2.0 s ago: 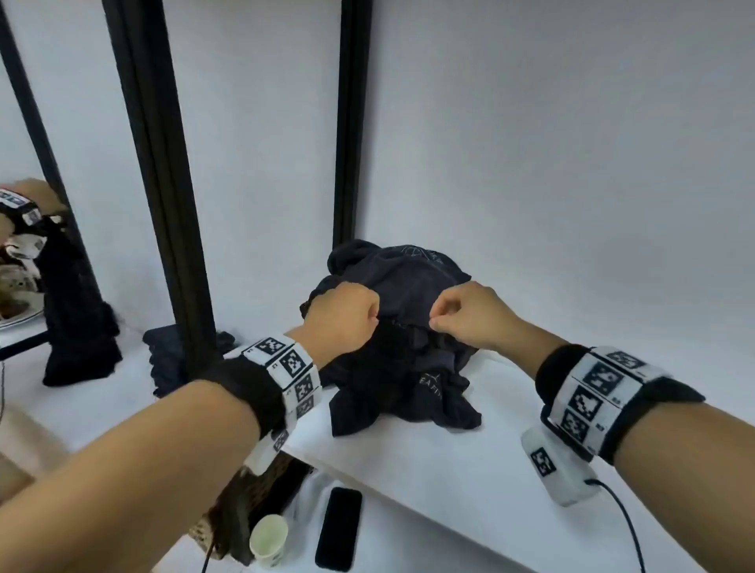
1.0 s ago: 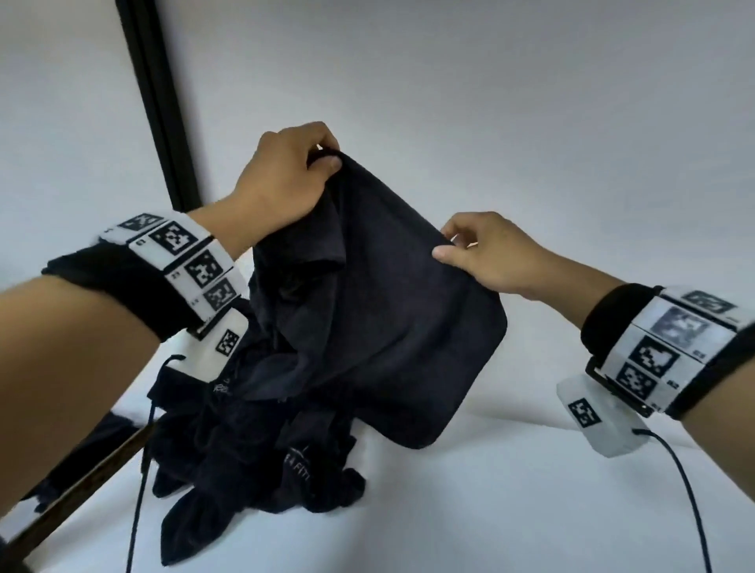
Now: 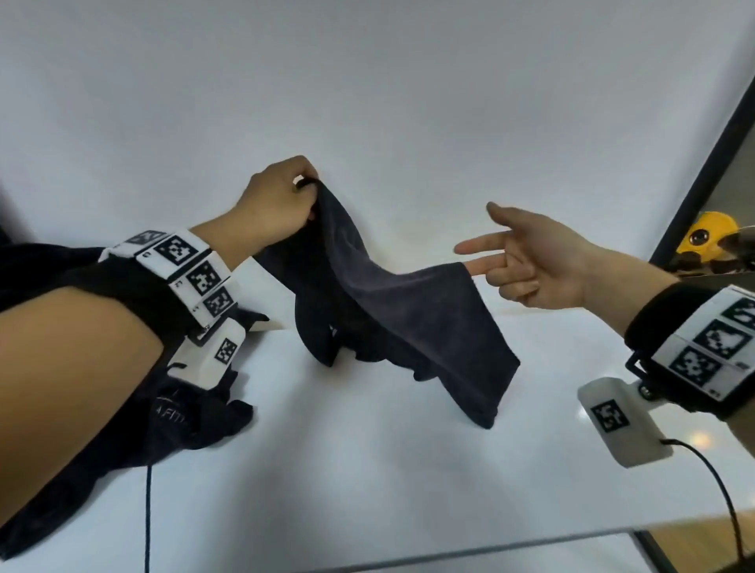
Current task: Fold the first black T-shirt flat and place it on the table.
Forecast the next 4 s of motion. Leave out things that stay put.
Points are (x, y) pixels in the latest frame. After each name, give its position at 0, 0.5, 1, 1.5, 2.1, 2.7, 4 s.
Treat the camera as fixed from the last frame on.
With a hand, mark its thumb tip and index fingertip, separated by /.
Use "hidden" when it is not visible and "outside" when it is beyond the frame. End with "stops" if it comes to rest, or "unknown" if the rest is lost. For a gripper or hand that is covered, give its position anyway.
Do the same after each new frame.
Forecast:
black cloth with white logo: (383, 301) (383, 368) (390, 327) (368, 266) (326, 269) (412, 197) (410, 228)
left hand: (311, 187)/(322, 189) (307, 318)/(297, 329) (371, 269)/(370, 282) (346, 154)/(358, 150) (238, 120)/(260, 138) (256, 66)/(250, 46) (257, 91)/(255, 85)
right hand: (478, 223)/(461, 252) (395, 349)/(392, 359) (389, 278)/(388, 285) (428, 270)/(426, 278) (438, 217)/(425, 217) (558, 54)/(548, 64) (578, 101)/(568, 100)

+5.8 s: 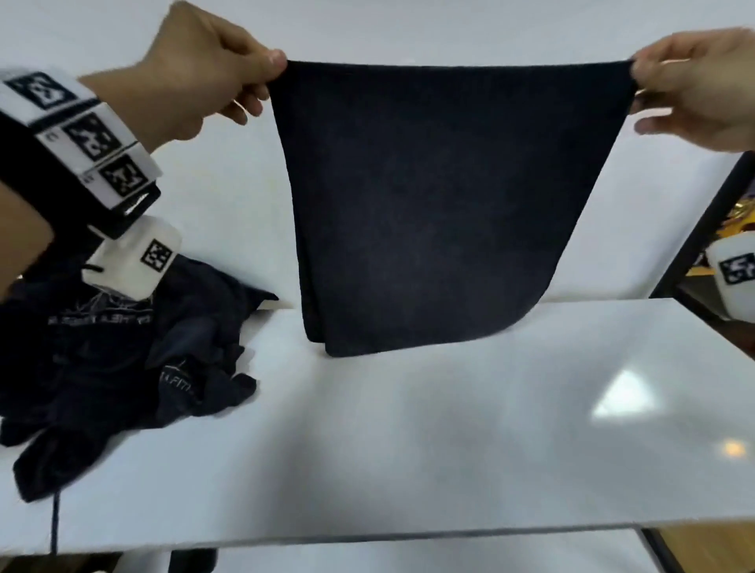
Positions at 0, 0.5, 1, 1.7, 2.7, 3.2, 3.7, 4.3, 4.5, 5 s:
black cloth with white logo: hidden (434, 214) (424, 386) (427, 351) (432, 397) (423, 445) (417, 387) (414, 387) (439, 382) (623, 340)

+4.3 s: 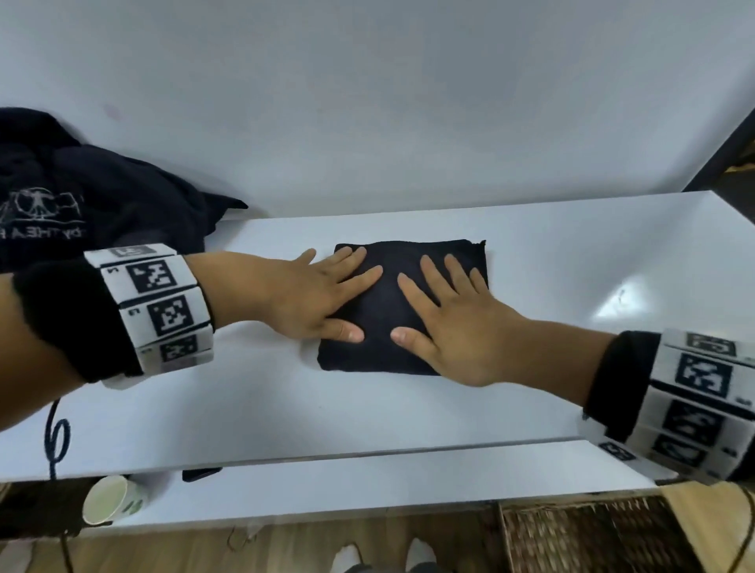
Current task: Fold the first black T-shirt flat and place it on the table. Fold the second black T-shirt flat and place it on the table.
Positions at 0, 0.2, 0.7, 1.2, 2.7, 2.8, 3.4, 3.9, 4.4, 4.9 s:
black cloth with white logo: (401, 305) (435, 295) (663, 238) (713, 224) hidden hidden hidden hidden (605, 221) (605, 221)
black cloth with white logo: (65, 195) (65, 195) (65, 195) (65, 195) (65, 195) (65, 195) (60, 216) (72, 133) (206, 154) (322, 182)
left hand: (362, 336)/(379, 267) (407, 331)/(417, 257) (622, 270)/(606, 209) (676, 246)/(644, 187) outside outside outside outside outside (186, 159)/(171, 154)
right hand: (400, 333)/(407, 279) (451, 323)/(443, 273) (645, 258)/(622, 225) (659, 211)/(648, 187) (128, 208)/(136, 214) (61, 195)/(65, 203) outside outside outside (415, 76)/(427, 74)

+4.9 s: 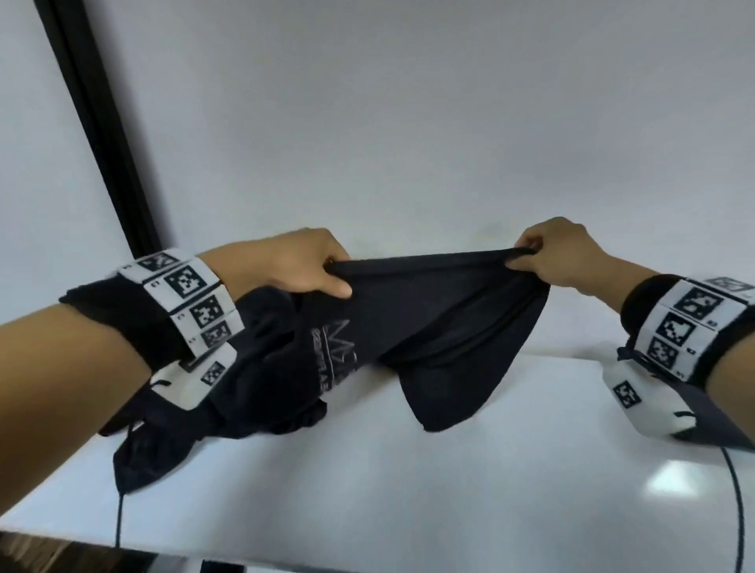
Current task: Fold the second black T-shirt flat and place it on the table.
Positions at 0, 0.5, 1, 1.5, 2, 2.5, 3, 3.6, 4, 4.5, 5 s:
black cloth with white logo: (419, 319) (426, 316) (435, 334) (435, 297) (451, 337) (415, 368) (396, 369) (378, 313) (379, 304) (452, 235) (470, 249)
left hand: (349, 298)/(345, 294) (308, 217)/(307, 221) (457, 249)/(454, 248) (472, 165)/(464, 167) (393, 201)/(387, 203) (419, 227)/(422, 224) (378, 219)/(384, 220) (390, 138)/(394, 123) (306, 141)/(308, 133) (314, 136)/(322, 134) (334, 155)/(340, 157)
right hand: (506, 262)/(514, 261) (568, 283)/(564, 288) (480, 282)/(492, 278) (487, 342)/(484, 343) (554, 228)/(538, 218) (424, 230)/(434, 232) (381, 230)/(401, 226) (444, 311)/(427, 321) (531, 270)/(528, 272) (637, 154)/(630, 153) (614, 171)/(624, 150)

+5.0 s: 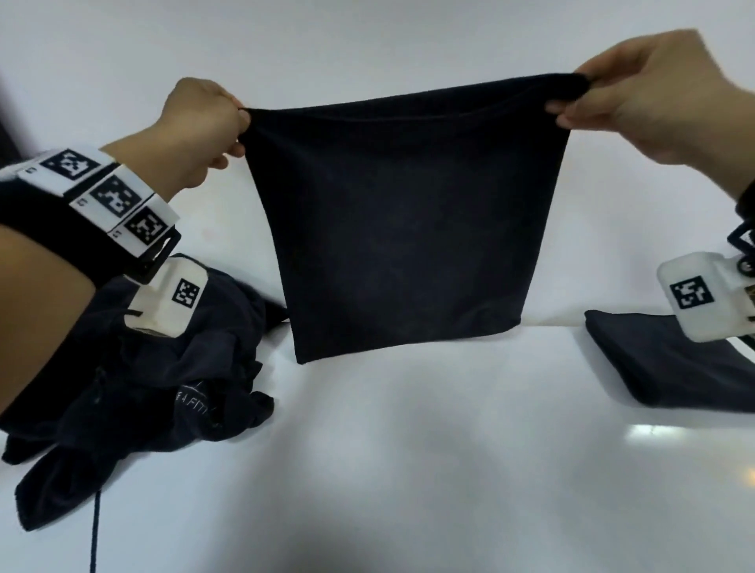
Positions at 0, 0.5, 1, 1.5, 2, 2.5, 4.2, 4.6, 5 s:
black cloth with white logo: (413, 219) (452, 255) (417, 227) (353, 213) (286, 252) (315, 242) (418, 426) (415, 392) (441, 409)
left hand: (241, 118)/(249, 120) (479, 126)/(470, 104) (416, 23)/(410, 28) outside (292, 24)/(302, 45) (119, 45)/(122, 50) (262, 369)/(259, 378) (298, 332)/(298, 327) (372, 389)/(350, 393)
right hand: (564, 114)/(573, 87) (468, 114)/(486, 99) (480, 236)/(482, 257) (459, 331)/(456, 328) (329, 295)/(328, 254) (503, 196)/(502, 202) (573, 370)/(563, 381) (505, 334)/(507, 328) (508, 462)/(499, 405)

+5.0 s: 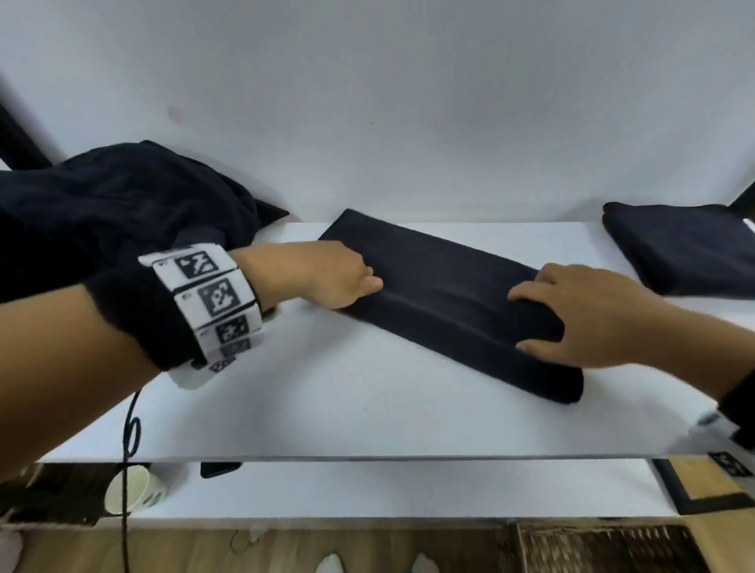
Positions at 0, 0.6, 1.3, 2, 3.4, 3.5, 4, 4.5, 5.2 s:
black cloth with white logo: (448, 301) (470, 319) (440, 331) (447, 366) (465, 330) (464, 330) (501, 340) (672, 340) (703, 232)
left hand: (376, 283)/(353, 290) (404, 263)/(440, 248) (403, 344)/(419, 298) (355, 479)/(400, 445) (461, 343)/(460, 279) (461, 335)/(460, 279) (447, 313)/(434, 279) (634, 291)/(602, 246) (657, 214)/(645, 185)
right hand: (515, 347)/(508, 296) (411, 427)/(401, 349) (449, 482)/(433, 367) (531, 473)/(516, 459) (458, 347)/(488, 298) (457, 350)/(488, 300) (538, 337)/(565, 301) (697, 316)/(697, 311) (718, 205)/(741, 195)

